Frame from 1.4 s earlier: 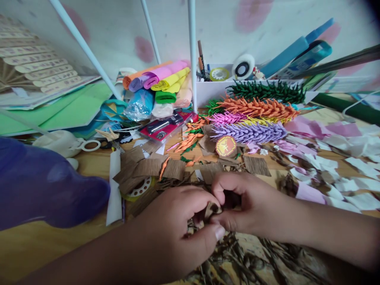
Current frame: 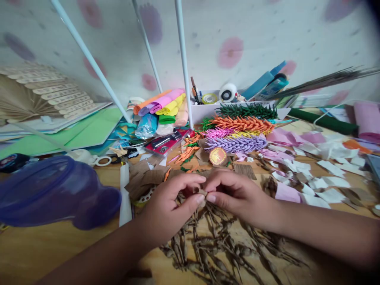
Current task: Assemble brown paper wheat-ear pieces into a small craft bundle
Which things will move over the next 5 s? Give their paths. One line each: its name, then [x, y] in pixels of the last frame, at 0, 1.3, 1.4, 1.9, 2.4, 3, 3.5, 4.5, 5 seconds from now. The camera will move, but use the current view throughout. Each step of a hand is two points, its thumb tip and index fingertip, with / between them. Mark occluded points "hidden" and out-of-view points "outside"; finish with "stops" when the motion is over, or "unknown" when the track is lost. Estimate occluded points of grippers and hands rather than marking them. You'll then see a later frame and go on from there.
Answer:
small brown crepe paper piece: [202, 196] [203, 196] [204, 197] [207, 197] [208, 192] [208, 192] [209, 189] [206, 198] [207, 203]
left hand: [198, 195]/[205, 180] [205, 203]/[207, 201] [206, 204]/[208, 202] [207, 210]/[203, 213] [198, 198]/[200, 202] [197, 193]/[203, 196] [200, 198]/[205, 192] [202, 201]/[205, 203] [201, 204]/[207, 209]
right hand: [209, 196]/[207, 195] [208, 202]/[211, 199] [208, 203]/[211, 199] [211, 194]/[208, 184] [207, 197]/[210, 192] [209, 199]/[209, 195] [207, 193]/[211, 194] [215, 205]/[211, 202] [207, 202]/[217, 216]

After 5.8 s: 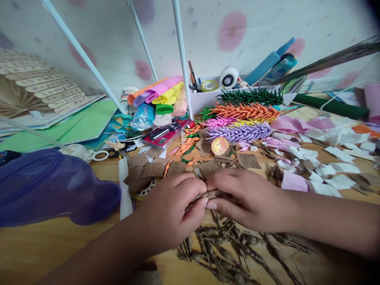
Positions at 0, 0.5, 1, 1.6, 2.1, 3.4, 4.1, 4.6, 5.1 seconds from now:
left hand: [201, 199]/[201, 207] [205, 203]/[203, 203] [201, 202]/[197, 212] [209, 204]/[202, 219] [205, 199]/[205, 206] [203, 196]/[204, 194] [204, 191]/[205, 213] [204, 193]/[202, 205] [206, 208]/[205, 203]
right hand: [211, 207]/[211, 202] [209, 194]/[218, 207] [209, 215]/[212, 207] [211, 202]/[223, 220] [210, 198]/[216, 207] [208, 194]/[210, 200] [216, 200]/[210, 207] [217, 199]/[211, 202] [212, 198]/[217, 210]

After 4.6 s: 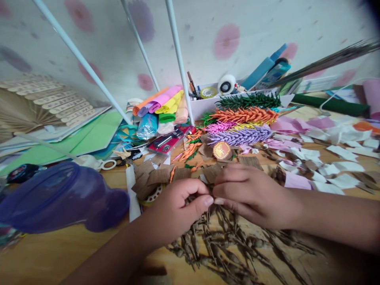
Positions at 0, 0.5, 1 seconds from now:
left hand: [208, 197]/[207, 209] [210, 211]/[210, 207] [213, 204]/[205, 215]
right hand: [220, 202]/[216, 205] [216, 201]/[221, 213] [216, 201]/[220, 213]

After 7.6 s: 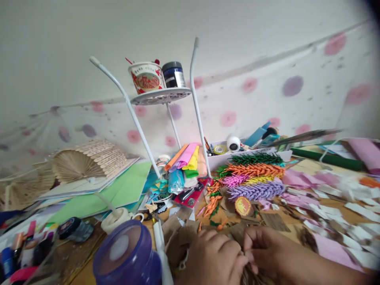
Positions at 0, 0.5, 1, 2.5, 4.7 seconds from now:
small brown crepe paper piece: [245, 258] hidden hidden [236, 232] hidden
left hand: [246, 259]/[237, 258] [241, 246]/[238, 265] [239, 232]/[233, 246] [234, 225]/[230, 245] unknown
right hand: [242, 254]/[250, 257] [250, 262]/[240, 246] [239, 235]/[234, 230] [242, 235]/[239, 229] unknown

